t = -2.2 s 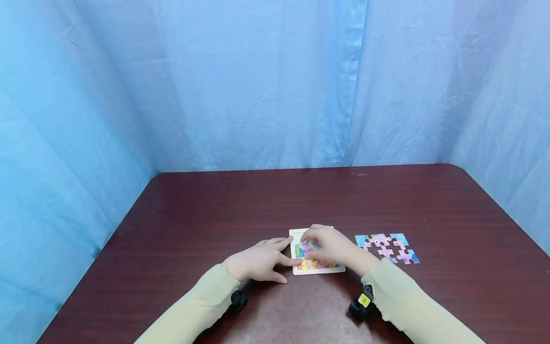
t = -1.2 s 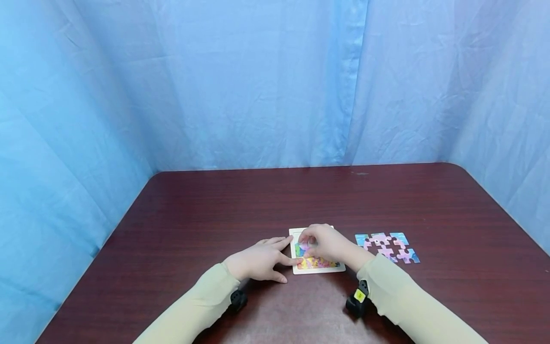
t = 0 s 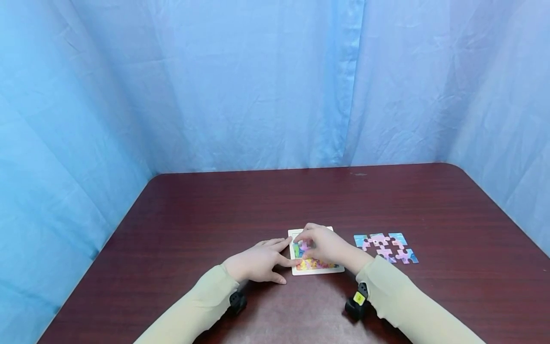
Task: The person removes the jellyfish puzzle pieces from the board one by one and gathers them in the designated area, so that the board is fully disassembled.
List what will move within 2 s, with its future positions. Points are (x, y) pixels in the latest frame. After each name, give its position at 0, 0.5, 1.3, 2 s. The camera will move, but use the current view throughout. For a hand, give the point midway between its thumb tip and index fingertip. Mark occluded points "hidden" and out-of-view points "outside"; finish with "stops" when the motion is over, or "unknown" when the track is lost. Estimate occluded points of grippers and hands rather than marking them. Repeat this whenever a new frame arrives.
right hand: (302, 249) (302, 249) (302, 243) (306, 236)

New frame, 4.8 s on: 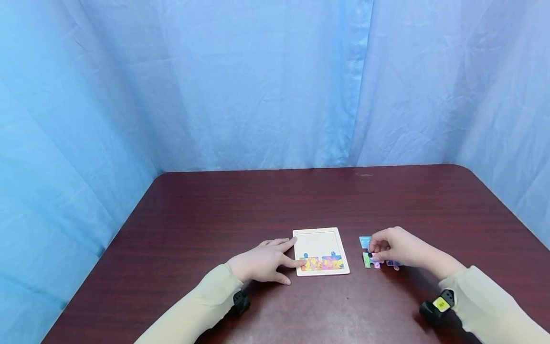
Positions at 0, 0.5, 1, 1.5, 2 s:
right hand: (373, 256) (374, 255) (375, 254) (362, 254) (341, 257)

